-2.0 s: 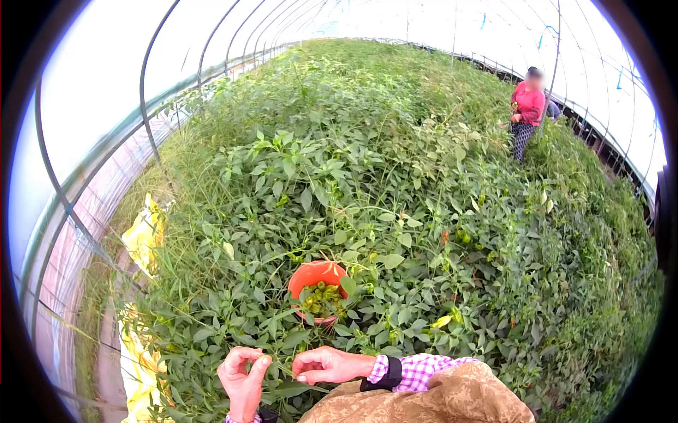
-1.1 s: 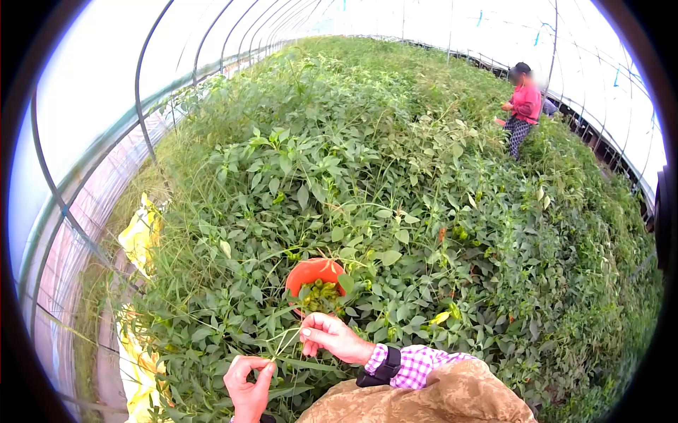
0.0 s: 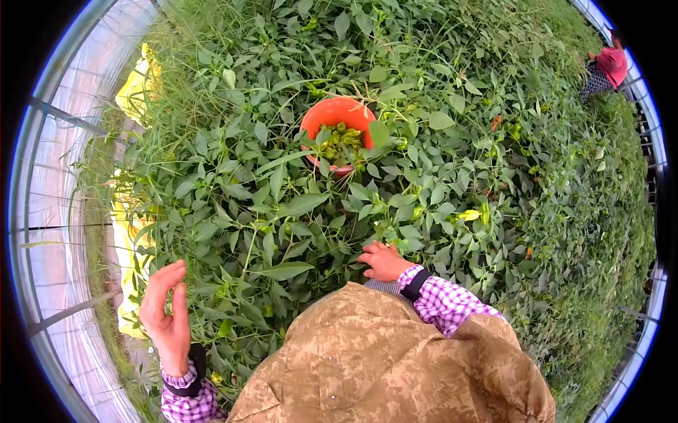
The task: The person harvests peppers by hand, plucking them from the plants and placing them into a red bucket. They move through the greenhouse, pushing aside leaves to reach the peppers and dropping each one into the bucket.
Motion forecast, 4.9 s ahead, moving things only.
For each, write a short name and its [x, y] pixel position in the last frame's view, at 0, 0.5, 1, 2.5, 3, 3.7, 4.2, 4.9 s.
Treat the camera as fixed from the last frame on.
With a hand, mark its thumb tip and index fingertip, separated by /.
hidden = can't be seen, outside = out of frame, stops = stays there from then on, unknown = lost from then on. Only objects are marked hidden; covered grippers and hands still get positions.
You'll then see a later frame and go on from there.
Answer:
left hand: [183, 283]/[185, 267] [259, 269]/[262, 248] [196, 320]/[197, 313] [377, 226]/[381, 220] [409, 220]/[405, 209] [397, 213]/[393, 215] [375, 213]/[368, 216] [394, 214]/[393, 212]
right hand: [365, 272]/[360, 258] [422, 236]/[432, 231] [434, 216]/[444, 216] [433, 219]/[428, 219] [422, 226]/[415, 224] [411, 218]/[412, 212] [414, 216]/[409, 207] [425, 203]/[423, 193]

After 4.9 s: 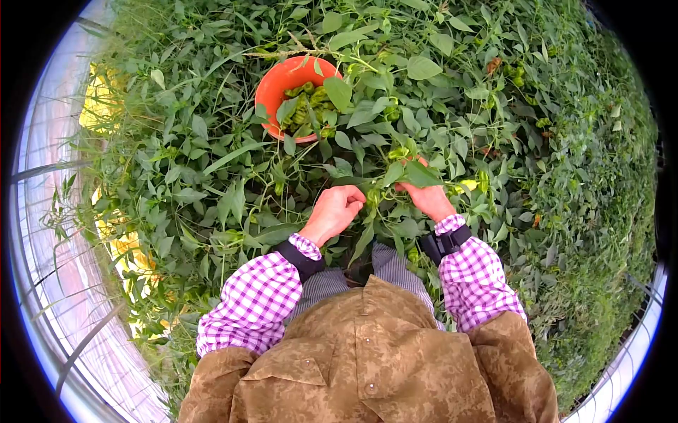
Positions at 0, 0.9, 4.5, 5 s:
left hand: [359, 202]/[359, 198] [331, 197]/[331, 195] unknown
right hand: [400, 182]/[397, 169] [452, 225]/[444, 231] unknown

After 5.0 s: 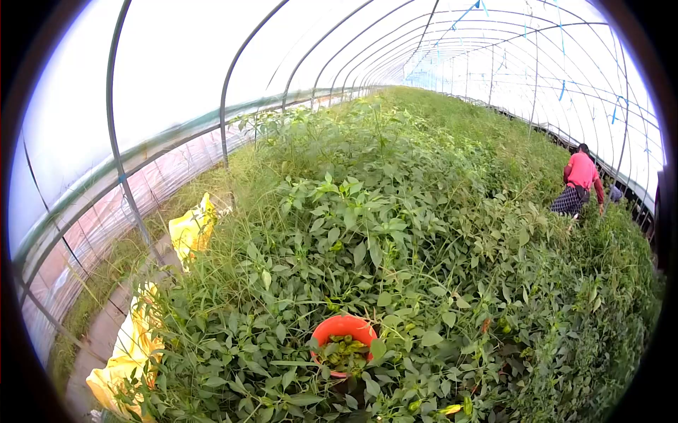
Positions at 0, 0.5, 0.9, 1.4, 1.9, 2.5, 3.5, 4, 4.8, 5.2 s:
leafy pepper sprig: hidden hidden [367, 386] [373, 362] hidden hidden hidden hidden hidden hidden

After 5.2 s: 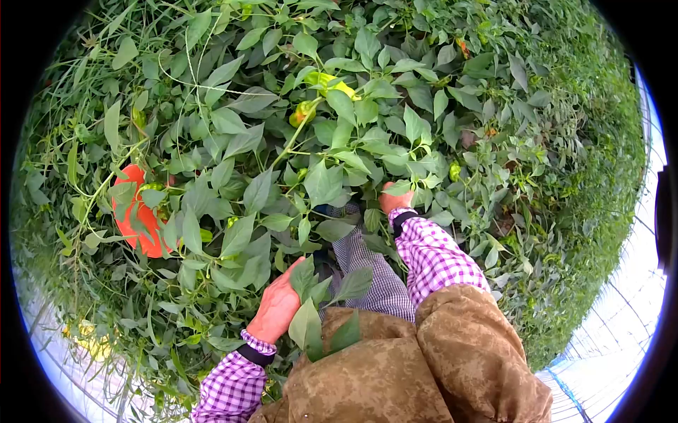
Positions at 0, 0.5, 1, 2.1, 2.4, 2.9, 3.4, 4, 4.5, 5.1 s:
tapered green pepper: hidden hidden [347, 254] [127, 284] hidden hidden hidden hidden hidden hidden
long yellow-green pepper: [335, 86] [335, 86] [335, 86] [335, 86] [335, 86] [346, 145] [348, 192] [542, 169] hidden hidden
left hand: [306, 288]/[310, 264] [306, 293]/[316, 270] [325, 281]/[316, 244] [138, 293]/[117, 277] [173, 276]/[153, 258] [265, 237]/[260, 220] [335, 237]/[335, 217] [302, 256]/[304, 248] [279, 285]/[286, 274] [276, 266]/[285, 254]
right hand: [379, 192]/[389, 184] [379, 186]/[382, 183] [383, 266]/[386, 262] [421, 236]/[424, 212] [401, 144]/[404, 132] [347, 156]/[358, 141] [369, 216]/[373, 214] [518, 203]/[507, 193] [308, 206]/[306, 204] [296, 217]/[294, 211]

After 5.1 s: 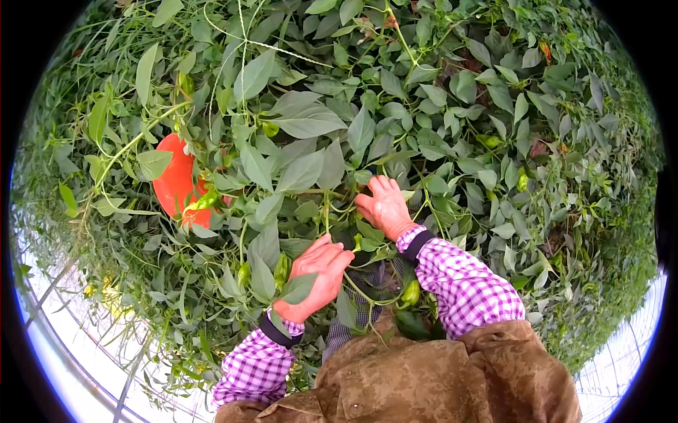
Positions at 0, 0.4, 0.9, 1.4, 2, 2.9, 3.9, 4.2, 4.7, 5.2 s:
stubby yellow-green pepper: hidden hidden hidden hidden [241, 160] [239, 200] hidden hidden hidden hidden
left hand: [338, 263]/[350, 252] [349, 228]/[352, 212] [342, 229]/[344, 204] [323, 244]/[327, 223] [333, 268]/[333, 255] [234, 223]/[223, 216] [232, 214]/[228, 207] [232, 211]/[230, 205] [248, 215]/[244, 213] [248, 236]/[242, 229]
right hand: [361, 207]/[359, 200] [363, 219]/[362, 211] [405, 181]/[401, 168] [333, 111]/[331, 111] [265, 232]/[255, 192] [268, 256]/[262, 229] [243, 216]/[248, 204] [244, 213]/[247, 201] [272, 169]/[274, 158] [326, 116]/[326, 114]

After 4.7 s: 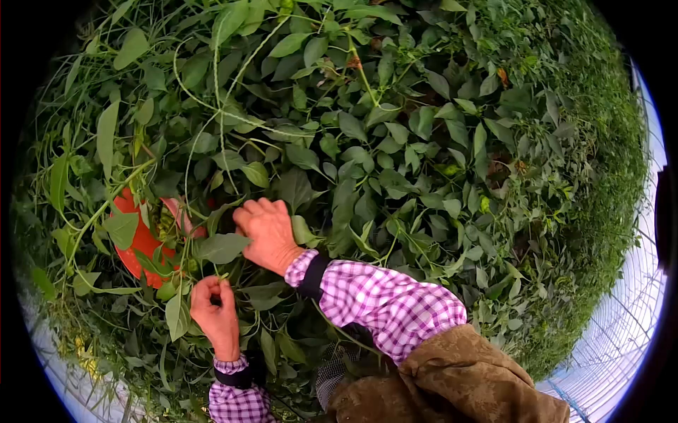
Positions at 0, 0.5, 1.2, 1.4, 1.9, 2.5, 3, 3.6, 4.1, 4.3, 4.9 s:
long green pepper: hidden hidden hidden [241, 187] [241, 187] [241, 187] [269, 183] [311, 177] [116, 252] hidden hidden
left hand: [222, 282]/[218, 281] [226, 302]/[218, 296] [227, 309]/[219, 302] [228, 308]/[219, 302] [225, 297]/[221, 298] [245, 211]/[235, 205] [251, 201]/[245, 199] [247, 200]/[262, 204] [95, 262]/[95, 253] [121, 254]/[117, 245] [348, 273]/[344, 262]
right hand: [241, 233]/[242, 221] [287, 167]/[287, 164] [280, 161]/[279, 165] [282, 145]/[279, 152] [267, 153]/[260, 157] [250, 166]/[244, 160] [253, 177]/[271, 184] [302, 175]/[310, 169] [325, 243]/[329, 226] [326, 243]/[332, 226] [352, 317]/[351, 290]

